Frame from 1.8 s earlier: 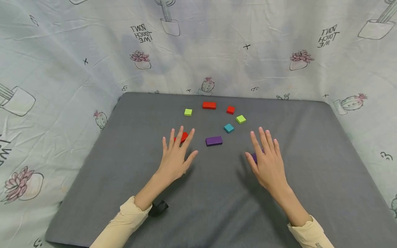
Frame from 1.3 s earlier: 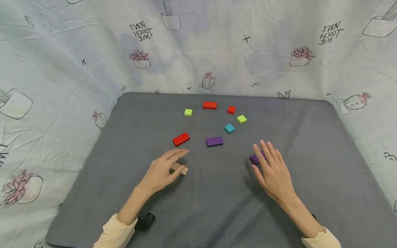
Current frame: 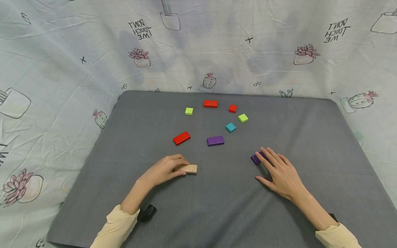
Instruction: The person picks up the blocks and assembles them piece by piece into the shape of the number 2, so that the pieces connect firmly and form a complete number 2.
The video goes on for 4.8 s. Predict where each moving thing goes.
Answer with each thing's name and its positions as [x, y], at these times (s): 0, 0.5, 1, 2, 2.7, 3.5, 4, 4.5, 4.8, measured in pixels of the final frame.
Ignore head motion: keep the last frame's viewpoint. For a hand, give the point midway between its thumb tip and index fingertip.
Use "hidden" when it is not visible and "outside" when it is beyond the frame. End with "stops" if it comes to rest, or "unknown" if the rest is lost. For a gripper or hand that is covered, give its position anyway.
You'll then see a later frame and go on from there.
natural wood rectangular block: [187, 169] [194, 168] [198, 169] [203, 172] stops
purple rectangular block: [260, 158] [260, 158] [260, 158] [260, 158] [260, 158] [259, 158] [263, 159] [257, 161] [253, 162]
left hand: [186, 171] [193, 171] [197, 172] [202, 176] stops
right hand: [256, 166] [255, 167] [255, 167] [255, 168] [255, 168] [257, 162] [263, 161] [256, 164] [252, 166]

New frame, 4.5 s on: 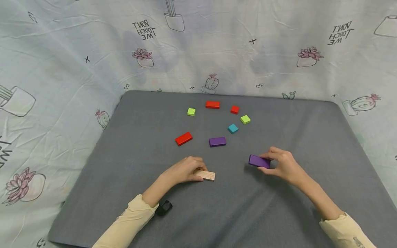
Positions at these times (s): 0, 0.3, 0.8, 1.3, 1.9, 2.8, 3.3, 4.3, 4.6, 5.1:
purple rectangular block: [259, 162] [255, 163] [244, 165] [237, 168] [235, 170] [232, 172] [230, 172] [225, 172] stops
right hand: [259, 165] [254, 167] [244, 169] [235, 172] [232, 174] [229, 174] [227, 176] [221, 176] [217, 175] [212, 176]

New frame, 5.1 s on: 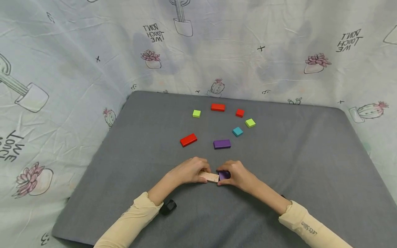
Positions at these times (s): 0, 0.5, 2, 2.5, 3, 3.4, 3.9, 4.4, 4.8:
red rectangular block: [189, 140] [189, 140] [189, 140] [189, 140] [195, 137] [201, 138] [207, 144] [211, 154] [211, 159]
left hand: [207, 180] [207, 180] [188, 140] [189, 143] [195, 138] [200, 140] [207, 146] [211, 157] [211, 163]

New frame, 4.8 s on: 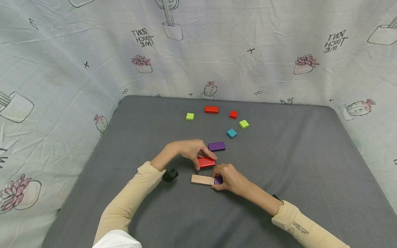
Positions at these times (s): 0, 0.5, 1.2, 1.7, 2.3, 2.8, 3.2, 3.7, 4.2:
left hand: [206, 166] [206, 168] [204, 171] [201, 171] [197, 174] [196, 180] [196, 180] [195, 180] [193, 181]
right hand: [210, 185] [210, 185] [207, 187] [207, 188] [209, 187] [209, 187] [207, 185] [212, 151] [214, 149]

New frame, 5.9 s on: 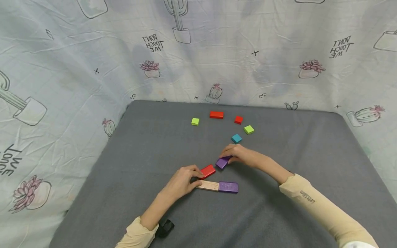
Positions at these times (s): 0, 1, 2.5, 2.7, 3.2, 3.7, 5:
teal square block: [236, 138] [236, 138] [240, 133] [240, 133] [235, 137] [233, 143] [227, 148]
right hand: [222, 162] [217, 161] [238, 132] [237, 132] [231, 137] [229, 145] [225, 148]

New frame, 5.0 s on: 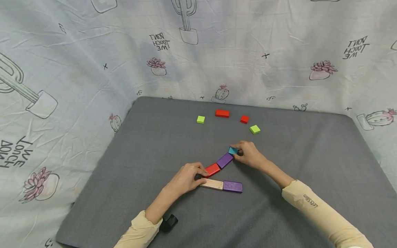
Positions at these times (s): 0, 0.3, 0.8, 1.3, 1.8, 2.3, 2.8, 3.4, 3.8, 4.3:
lime green square block: [255, 130] [255, 130] [255, 130] [255, 128] [249, 122] [239, 123] [237, 128] [235, 139] [235, 142] [233, 142]
right hand: [231, 151] [231, 151] [252, 128] [253, 128] [247, 121] [237, 123] [235, 129] [233, 139] [233, 142] [232, 142]

